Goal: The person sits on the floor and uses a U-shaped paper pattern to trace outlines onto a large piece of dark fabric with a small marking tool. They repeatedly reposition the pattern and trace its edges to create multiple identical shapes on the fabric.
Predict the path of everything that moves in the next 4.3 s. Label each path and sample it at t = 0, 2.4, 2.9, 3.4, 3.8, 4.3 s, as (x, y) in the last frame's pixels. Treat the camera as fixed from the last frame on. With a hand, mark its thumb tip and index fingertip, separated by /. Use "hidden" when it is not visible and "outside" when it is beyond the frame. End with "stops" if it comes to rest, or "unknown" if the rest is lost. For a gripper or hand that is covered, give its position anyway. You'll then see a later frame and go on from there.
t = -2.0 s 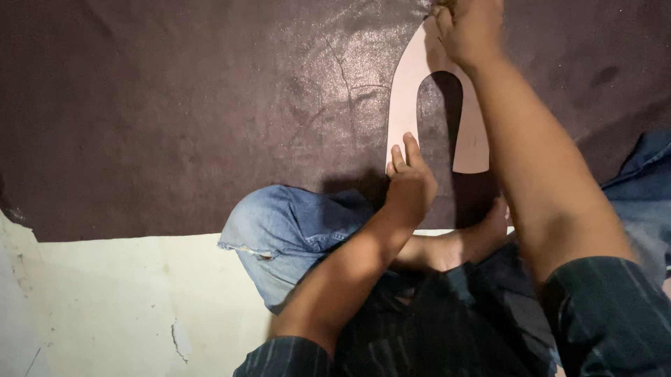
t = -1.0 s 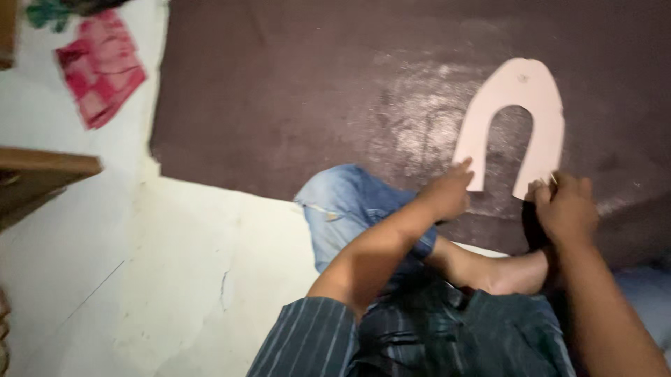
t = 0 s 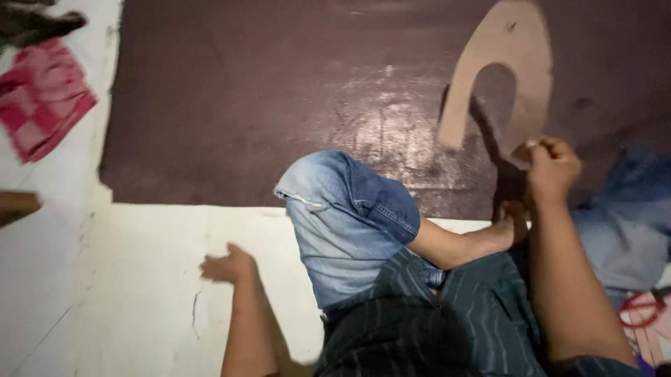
pink U-shaped paper pattern: (501, 47) (513, 172) (528, 177) (531, 198) (526, 199) (524, 198)
small thin marking tool: hidden (545, 165) (569, 166) (578, 178) (565, 183) (569, 178)
right hand: (534, 145)/(537, 142) (532, 173)/(565, 162) (563, 168)/(579, 166) (567, 189)/(577, 184) (554, 195)/(559, 192) (559, 184)/(568, 186)

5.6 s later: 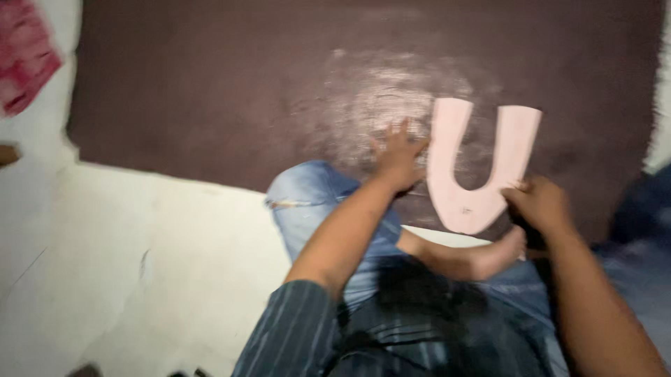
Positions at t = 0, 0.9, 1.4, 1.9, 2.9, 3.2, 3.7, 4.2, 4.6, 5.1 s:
pink U-shaped paper pattern: (470, 200) (469, 203) (465, 206) (466, 206) (467, 205) (466, 206) (466, 207) (466, 206) (470, 206) (450, 149)
small thin marking tool: (516, 186) (538, 173) (538, 183) (539, 182) (539, 178) (538, 180) (536, 182) (536, 182) (536, 177) (444, 179)
left hand: (430, 175)/(432, 138) (429, 184)/(433, 141) (428, 189)/(433, 146) (427, 191)/(435, 147) (429, 191)/(434, 148) (428, 191)/(433, 149) (427, 192)/(433, 150) (428, 190)/(433, 149) (444, 193)/(439, 182) (470, 231)/(470, 216)
right hand: (504, 192)/(517, 195) (524, 184)/(534, 166) (521, 194)/(528, 169) (521, 194)/(528, 168) (520, 191)/(529, 168) (519, 191)/(527, 169) (518, 194)/(525, 171) (519, 193)/(526, 173) (520, 180)/(527, 170) (448, 177)/(445, 179)

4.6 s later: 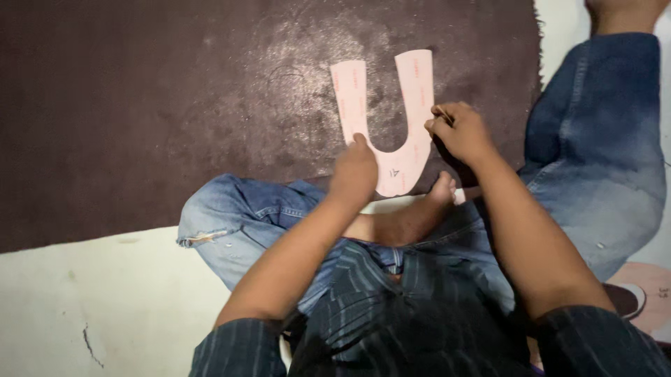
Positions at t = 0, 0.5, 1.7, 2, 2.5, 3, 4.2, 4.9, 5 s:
pink U-shaped paper pattern: (392, 162) (361, 109) (361, 97) (407, 165) (392, 159) stops
small thin marking tool: (443, 115) (353, 147) (337, 128) (339, 108) (334, 76) (338, 108) (338, 64) (359, 60) (363, 60)
left hand: (363, 158)/(357, 148) (402, 186)/(399, 171) (403, 181)/(397, 164) (394, 173)/(385, 156) (376, 156)/(373, 143) (381, 150)/(366, 141) (377, 150)/(372, 144) stops
right hand: (430, 122)/(434, 110) (356, 145)/(355, 147) (348, 136)/(350, 130) (341, 109)/(344, 108) (334, 79)/(334, 79) (339, 106)/(341, 111) (347, 64)/(347, 62) (368, 59)/(369, 58) (370, 58)/(371, 57)

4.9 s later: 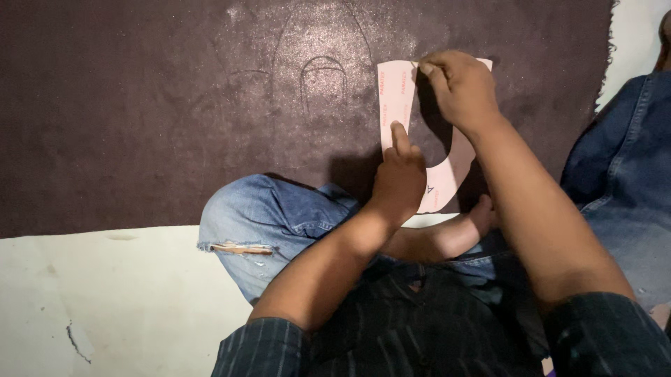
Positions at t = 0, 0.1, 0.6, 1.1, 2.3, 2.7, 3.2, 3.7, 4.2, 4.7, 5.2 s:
pink U-shaped paper pattern: (435, 178) (435, 178) (433, 177) (427, 178) (428, 180) (419, 190) (426, 181) (428, 182) (428, 183) (416, 190) (426, 185)
small thin marking tool: (418, 64) (424, 64) (406, 61) (420, 74) (418, 89) (416, 163) (445, 170) (460, 156) (462, 154) (416, 163) (462, 119)
left hand: (419, 158)/(412, 152) (418, 160)/(411, 154) (415, 166)/(409, 152) (397, 157)/(396, 129) (400, 173)/(395, 122) (400, 171)/(395, 119) (402, 182)/(395, 121) (403, 184)/(396, 122) (402, 184)/(396, 123) (398, 181)/(396, 123) (402, 186)/(395, 125)
right hand: (431, 65)/(431, 62) (433, 64)/(433, 62) (412, 65)/(411, 62) (423, 80)/(424, 79) (423, 82)/(421, 83) (422, 160)/(420, 161) (447, 173)/(442, 171) (466, 160)/(462, 156) (469, 162)/(464, 157) (417, 172)/(417, 169) (471, 123)/(467, 119)

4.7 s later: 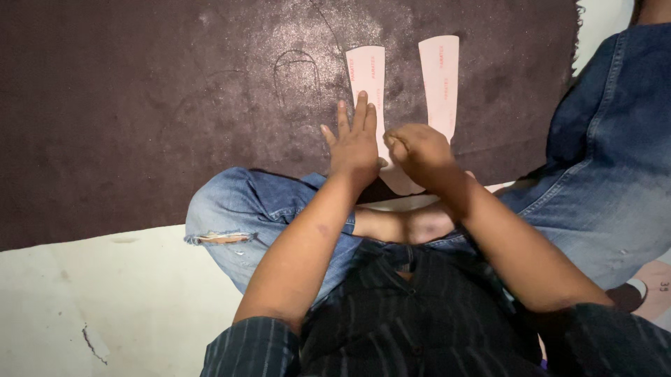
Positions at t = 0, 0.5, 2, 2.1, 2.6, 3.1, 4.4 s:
small thin marking tool: (390, 138) (433, 91) (429, 67) (428, 44) (439, 37) (457, 35) (455, 40)
right hand: (392, 146)/(392, 144) (440, 95)/(438, 92) (432, 65)/(430, 67) (432, 47)/(430, 47) (432, 38)/(433, 39) (450, 37)/(451, 34) (451, 40)/(450, 37)

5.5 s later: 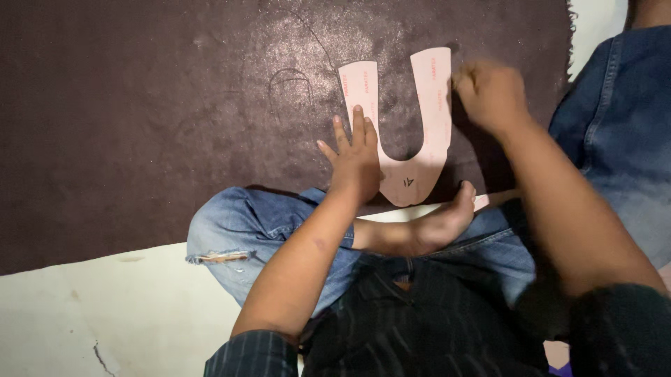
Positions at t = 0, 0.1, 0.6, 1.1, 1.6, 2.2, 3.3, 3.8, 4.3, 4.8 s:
small thin marking tool: (456, 79) (458, 46) (453, 121) (449, 145) (450, 154) (435, 192) (417, 204) (418, 205) (405, 200) (390, 203)
right hand: (458, 77)/(460, 75) (460, 55)/(459, 52) (457, 118)/(459, 117) (452, 147)/(450, 139) (455, 160)/(449, 153) (443, 199)/(442, 195) (427, 209)/(424, 204) (426, 210)/(424, 207) (420, 201)/(420, 201) (401, 212)/(402, 206)

